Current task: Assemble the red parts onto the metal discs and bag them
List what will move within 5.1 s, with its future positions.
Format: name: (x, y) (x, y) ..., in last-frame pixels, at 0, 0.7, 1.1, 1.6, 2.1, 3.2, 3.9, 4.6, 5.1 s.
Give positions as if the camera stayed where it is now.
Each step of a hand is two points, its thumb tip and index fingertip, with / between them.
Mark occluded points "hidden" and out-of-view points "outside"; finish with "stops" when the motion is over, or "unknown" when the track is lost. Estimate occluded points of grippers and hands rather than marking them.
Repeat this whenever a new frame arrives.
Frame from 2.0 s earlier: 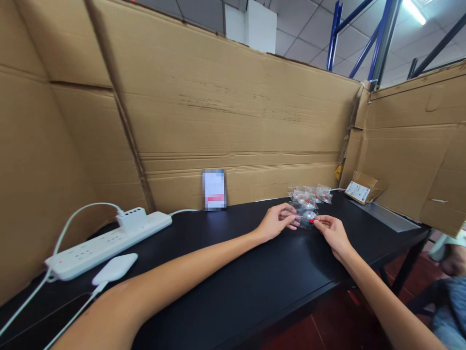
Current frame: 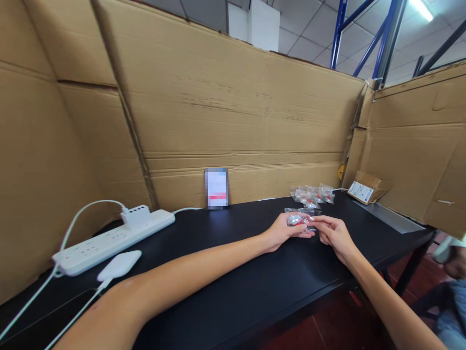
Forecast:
small clear zip bag: (301, 220) (301, 220) (305, 224) (307, 230) (305, 235) (309, 236) (308, 241) (308, 235) (310, 232)
metal disc with red part attached: (295, 220) (296, 219) (301, 224) (306, 232) (307, 238) (310, 240) (309, 245) (309, 239) (311, 235)
left hand: (310, 227)/(312, 218) (306, 221)/(311, 210) (307, 222)/(310, 218) (310, 227)/(306, 225) (307, 219)/(304, 220) (306, 221)/(304, 217) (309, 226)/(306, 231) (303, 222)/(301, 227) (299, 221)/(300, 223)
right hand: (312, 223)/(307, 221) (313, 220)/(317, 214) (316, 217)/(320, 221) (315, 218)/(315, 223) (314, 220)/(313, 219) (312, 221)/(315, 217) (309, 226)/(311, 229) (314, 222)/(315, 223) (316, 221)/(317, 222)

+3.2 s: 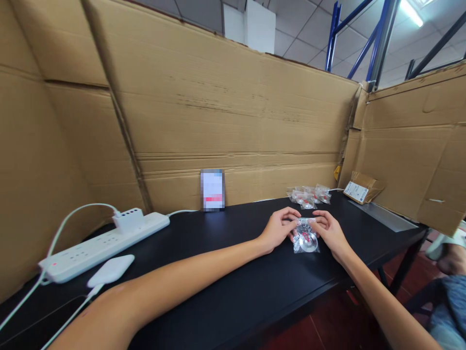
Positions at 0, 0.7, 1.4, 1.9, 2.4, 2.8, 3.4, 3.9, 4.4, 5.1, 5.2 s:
small clear zip bag: (306, 236) (305, 242) (305, 236) (307, 233) (301, 227) (264, 207) (246, 203) (244, 205) (247, 208) stops
metal disc with red part attached: (307, 240) (306, 246) (306, 240) (308, 235) hidden hidden hidden hidden (248, 208) stops
small clear zip bag: (308, 206) (308, 206) (308, 206) (308, 206) (308, 206) (308, 206) (308, 206) (306, 206) (297, 215) (300, 226) (300, 226)
left hand: (303, 222)/(301, 218) (306, 226)/(303, 231) (300, 223)/(298, 228) (296, 222)/(297, 224) (315, 255)/(322, 236) (281, 219)/(279, 210) (265, 210)/(261, 205) (267, 208)/(265, 208) (296, 226)/(293, 223) stops
right hand: (309, 221)/(312, 218) (305, 227)/(307, 229) (310, 222)/(312, 224) (312, 222)/(314, 222) unknown

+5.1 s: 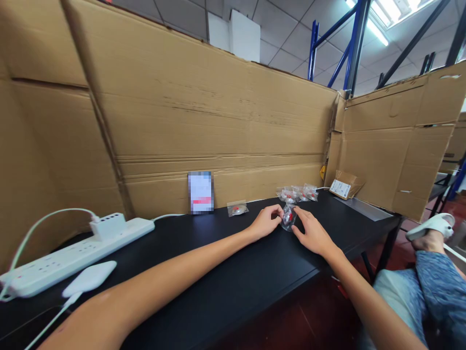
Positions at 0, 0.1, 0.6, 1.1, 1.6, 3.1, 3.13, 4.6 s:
small clear zip bag: (288, 218) (288, 218) (294, 224) (296, 227) (294, 224) (305, 224) (307, 225) (295, 217)
shiny metal disc: hidden hidden hidden hidden hidden (305, 228) (306, 228) (290, 208)
left hand: (281, 219)/(282, 218) (282, 220)/(283, 219) (286, 223)/(285, 222) (293, 233)/(293, 225) (291, 227)/(294, 217) (309, 236)/(311, 219) (308, 236)/(311, 219) (289, 202)/(292, 210)
right hand: (294, 227)/(292, 209) (295, 225)/(293, 207) (304, 214)/(300, 212) (301, 216)/(299, 225) (298, 224)/(296, 221) (304, 216)/(307, 217) (304, 217)/(307, 217) (303, 218)/(299, 213)

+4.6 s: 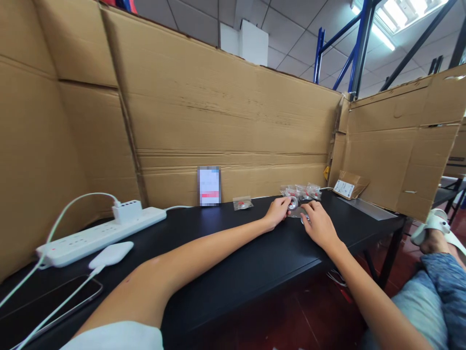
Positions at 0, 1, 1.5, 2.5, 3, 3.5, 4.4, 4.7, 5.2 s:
shiny metal disc: (293, 203) (296, 210) (298, 211) (295, 215) (295, 217) (295, 218) (296, 211) (300, 215) (304, 217)
small curved red part: hidden hidden hidden (301, 225) (303, 225) (301, 227) (306, 211) stops
left hand: (292, 198)/(295, 206) (295, 207)/(297, 213) (297, 208)/(299, 215) (298, 216)/(302, 213) (300, 222)/(307, 223) (294, 217)/(293, 215) (294, 210)/(296, 211) (300, 213)/(301, 215) (309, 212)/(307, 217)
right hand: (305, 213)/(301, 208) (309, 210)/(308, 216) (308, 214)/(302, 214) (309, 219)/(307, 222) (315, 208)/(313, 210) (320, 218)/(316, 218) (308, 213)/(304, 214) (308, 214)/(303, 213) (309, 214)/(306, 216)

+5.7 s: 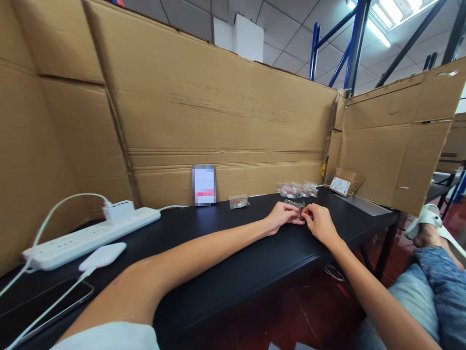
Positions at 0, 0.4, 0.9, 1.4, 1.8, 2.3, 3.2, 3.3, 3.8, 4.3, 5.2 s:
left hand: (304, 213)/(303, 215) (304, 213)/(300, 213) (304, 214)/(300, 215) (299, 206)/(297, 209) (303, 212)/(299, 214) (292, 212)/(291, 213) (300, 215)/(297, 215) (299, 214)/(297, 214) (298, 209)/(300, 210) (300, 210)/(304, 210) (307, 216)/(306, 212)
right hand: (305, 213)/(302, 216) (304, 214)/(298, 215) (297, 215)/(298, 208) (297, 214)/(302, 205) (297, 218)/(297, 207) (315, 215)/(313, 215) (305, 213)/(303, 215) (306, 211)/(304, 213) (306, 210)/(299, 209) (307, 209)/(303, 211) (308, 211)/(305, 213)

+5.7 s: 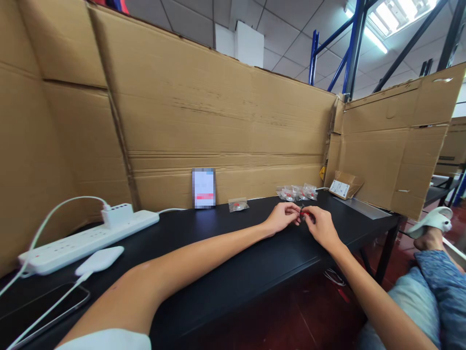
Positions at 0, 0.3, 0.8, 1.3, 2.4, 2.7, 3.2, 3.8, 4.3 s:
shiny metal disc: (301, 212) (301, 212) (300, 212) (302, 219) (291, 214) (297, 213) (299, 211) stops
shiny metal disc: (302, 216) (302, 216) (302, 215) (303, 220) (292, 216) (297, 214) stops
left hand: (303, 216)/(302, 213) (303, 218)/(300, 215) (301, 217)/(295, 213) (301, 216)/(296, 215) (294, 214)/(294, 213) (300, 208)/(298, 210) stops
right hand: (307, 215)/(301, 214) (305, 216)/(300, 217) (298, 218)/(297, 207) (301, 219)/(304, 216) (306, 210)/(304, 210) (303, 213)/(299, 209) (300, 218)/(299, 208) (304, 213)/(302, 205) (303, 215)/(304, 215)

